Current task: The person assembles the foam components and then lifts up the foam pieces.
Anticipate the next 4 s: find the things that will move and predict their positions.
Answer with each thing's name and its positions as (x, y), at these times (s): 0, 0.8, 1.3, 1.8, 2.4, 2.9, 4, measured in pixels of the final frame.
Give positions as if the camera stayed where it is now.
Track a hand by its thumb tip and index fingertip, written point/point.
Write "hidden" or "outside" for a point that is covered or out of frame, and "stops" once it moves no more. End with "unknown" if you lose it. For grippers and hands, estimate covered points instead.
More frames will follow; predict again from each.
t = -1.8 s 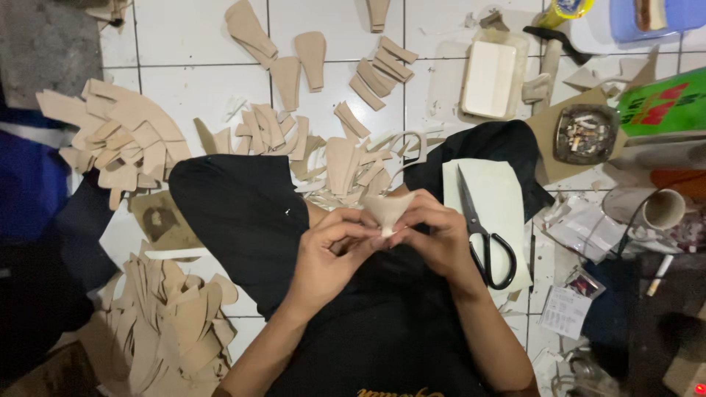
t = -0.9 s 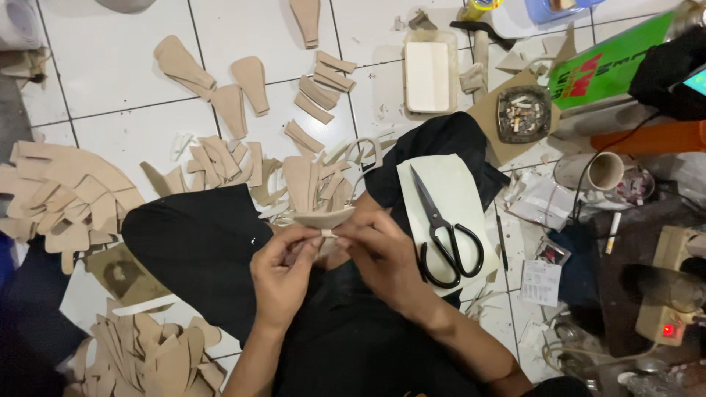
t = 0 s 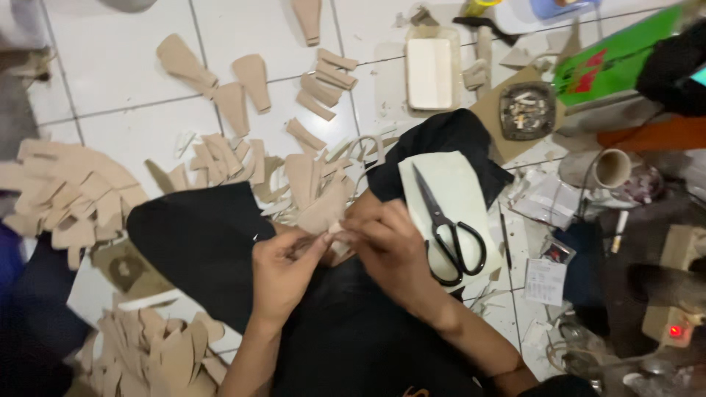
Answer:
beige foam panel: (324, 214) (334, 211) (332, 223) (325, 217) (336, 203) (321, 208) (328, 212)
short beige foam strip: (357, 234) (331, 236) (345, 249) (349, 233) (346, 220) (330, 222) (327, 232)
left hand: (327, 238)/(322, 242) (321, 233)/(329, 222) (319, 238)/(321, 237) (316, 238)/(317, 234) (296, 225)/(311, 222) (306, 225)/(315, 226) (331, 239)/(311, 222)
right hand: (341, 235)/(340, 227) (337, 239)/(340, 232) (375, 222)/(348, 216) (347, 238)/(351, 233) (358, 224)/(367, 210) (342, 223)/(346, 207) (346, 225)/(350, 215)

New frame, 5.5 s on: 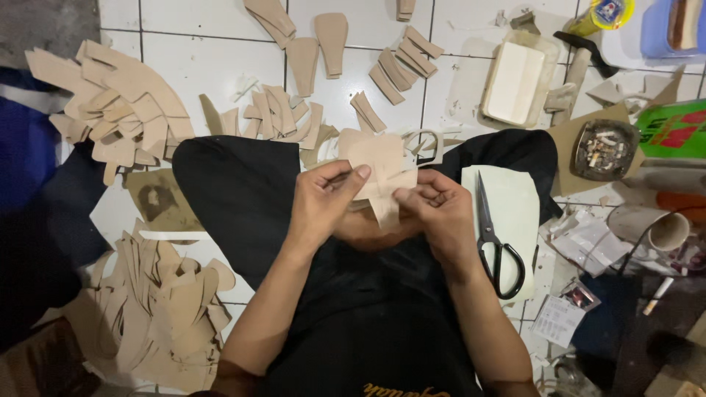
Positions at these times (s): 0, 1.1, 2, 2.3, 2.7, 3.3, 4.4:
beige foam panel: (381, 173) (368, 86) outside stops
short beige foam strip: (385, 184) (368, 93) (362, 12) outside stops
left hand: (365, 171)/(361, 179) (370, 106)/(365, 106) (348, 147)/(335, 146) (367, 152)/(331, 132) (381, 81)/(386, 81) (362, 109)/(367, 111) (354, 161)/(338, 158)
right hand: (392, 191)/(402, 176) (412, 145)/(432, 124) (427, 164)/(426, 162) (424, 173)/(422, 168) (425, 182)/(423, 176) stops

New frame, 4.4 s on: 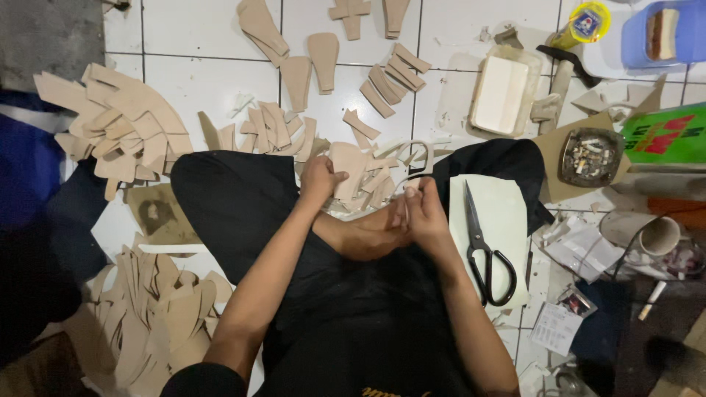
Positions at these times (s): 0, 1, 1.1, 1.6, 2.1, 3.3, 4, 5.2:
beige foam panel: (346, 169) (369, 183) (379, 187) (359, 192) (370, 195) (378, 196) (378, 197) (384, 205)
short beige foam strip: hidden (418, 229) (420, 227) (411, 219) (401, 214) (408, 219) (386, 214) (396, 222)
left hand: (348, 174)/(332, 171) (378, 206)/(366, 199) (377, 206)/(366, 201) (384, 216)/(379, 202) (380, 215)/(376, 200) (381, 204)/(378, 213) (365, 219)/(364, 223) (381, 228)/(378, 218)
right hand: (410, 192)/(409, 189) (379, 213)/(387, 208) (381, 213)/(387, 212) (390, 220)/(380, 209) (388, 216)/(393, 203) (386, 213)/(386, 209) (385, 219)/(381, 213) (396, 223)/(408, 207)

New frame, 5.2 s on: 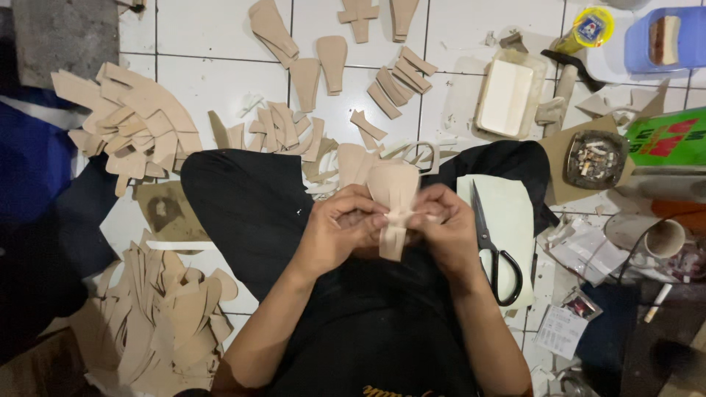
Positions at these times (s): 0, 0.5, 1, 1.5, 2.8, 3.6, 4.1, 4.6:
beige foam panel: (394, 198) (386, 186) (400, 189) (397, 186) (382, 194) (385, 180) (377, 107) (365, 9)
short beige foam strip: (406, 216) (412, 209) (415, 209) (405, 206) (386, 211) (386, 197) (377, 115) (367, 12)
left hand: (391, 221)/(389, 211) (374, 201)/(374, 198) (369, 205)/(373, 201) (373, 197)/(369, 208) (379, 196)/(376, 208) (395, 199)/(381, 183) (377, 122)/(360, 111) (346, 29)/(319, 18)
right hand: (405, 218)/(417, 202) (430, 212)/(401, 207) (410, 215)/(414, 217) (407, 214)/(410, 215) (402, 203)/(410, 207) (399, 198)/(413, 181) (413, 154)/(422, 135) (423, 168)/(422, 163)

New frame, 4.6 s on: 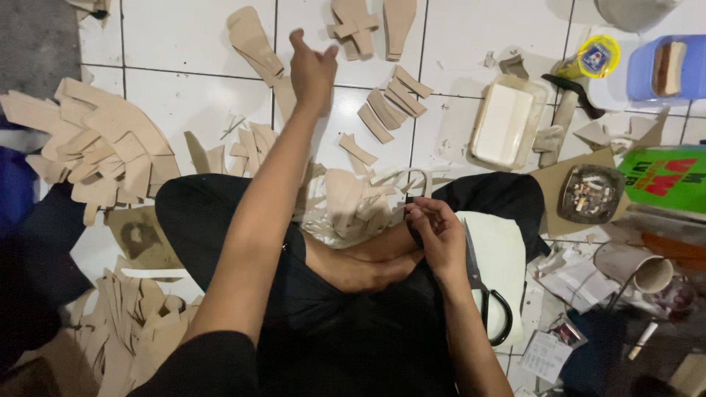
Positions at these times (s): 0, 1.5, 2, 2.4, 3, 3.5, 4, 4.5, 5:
beige foam panel: (343, 195) (341, 213) (358, 229) (353, 234) (350, 239) (348, 234) (365, 242) (361, 238) (376, 239)
short beige foam strip: (359, 150) (384, 263) (417, 264) (403, 283) (387, 265) (375, 259) (387, 259) (387, 257) (394, 264)
left hand: (334, 47)/(304, 34) (358, 240)/(352, 226) (357, 250)/(353, 252) (358, 253)/(358, 236) (357, 258)/(348, 228) (358, 251)/(357, 234) (367, 258)/(369, 254) (366, 258)/(367, 256) (366, 268)/(363, 263)
right hand: (416, 210)/(415, 202) (355, 243)/(361, 236) (362, 260)/(371, 256) (374, 297)/(361, 271) (380, 263)/(384, 265) (366, 270)/(372, 258) (376, 262)/(376, 253) (367, 271)/(377, 253) (373, 270)/(380, 261)

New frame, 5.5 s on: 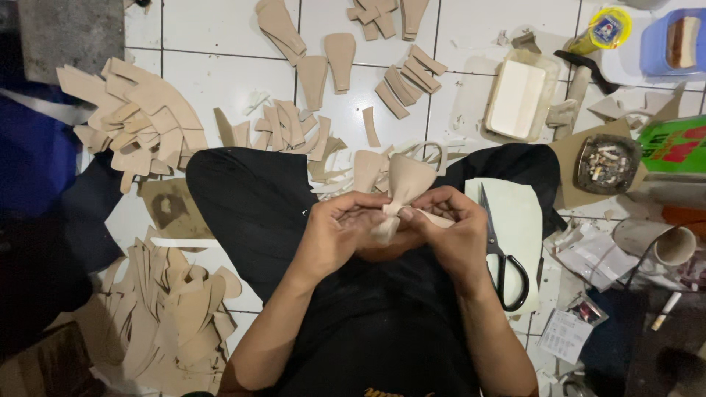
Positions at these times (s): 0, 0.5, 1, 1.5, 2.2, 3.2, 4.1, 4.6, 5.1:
beige foam panel: (405, 187) (402, 189) (401, 190) (399, 186) (402, 186) (380, 185) (380, 177) (384, 130) (374, 14)
short beige foam strip: (425, 216) (427, 217) (417, 210) (408, 209) (398, 207) (391, 199) (386, 191) (386, 140) (375, 24)
left hand: (388, 215)/(390, 201) (393, 211)/(387, 205) (361, 206)/(377, 207) (391, 205)/(371, 203) (401, 208)/(389, 197) (380, 191)/(379, 196) (396, 197)/(386, 186) (391, 149)/(375, 131) (375, 26)/(352, 13)
right hand: (398, 211)/(413, 201) (410, 213)/(404, 210) (410, 217)/(415, 220) (401, 214)/(409, 212) (409, 212)/(412, 206) (410, 195)/(418, 196) (398, 189)/(413, 180) (408, 164)/(416, 151) (424, 183)/(423, 178)

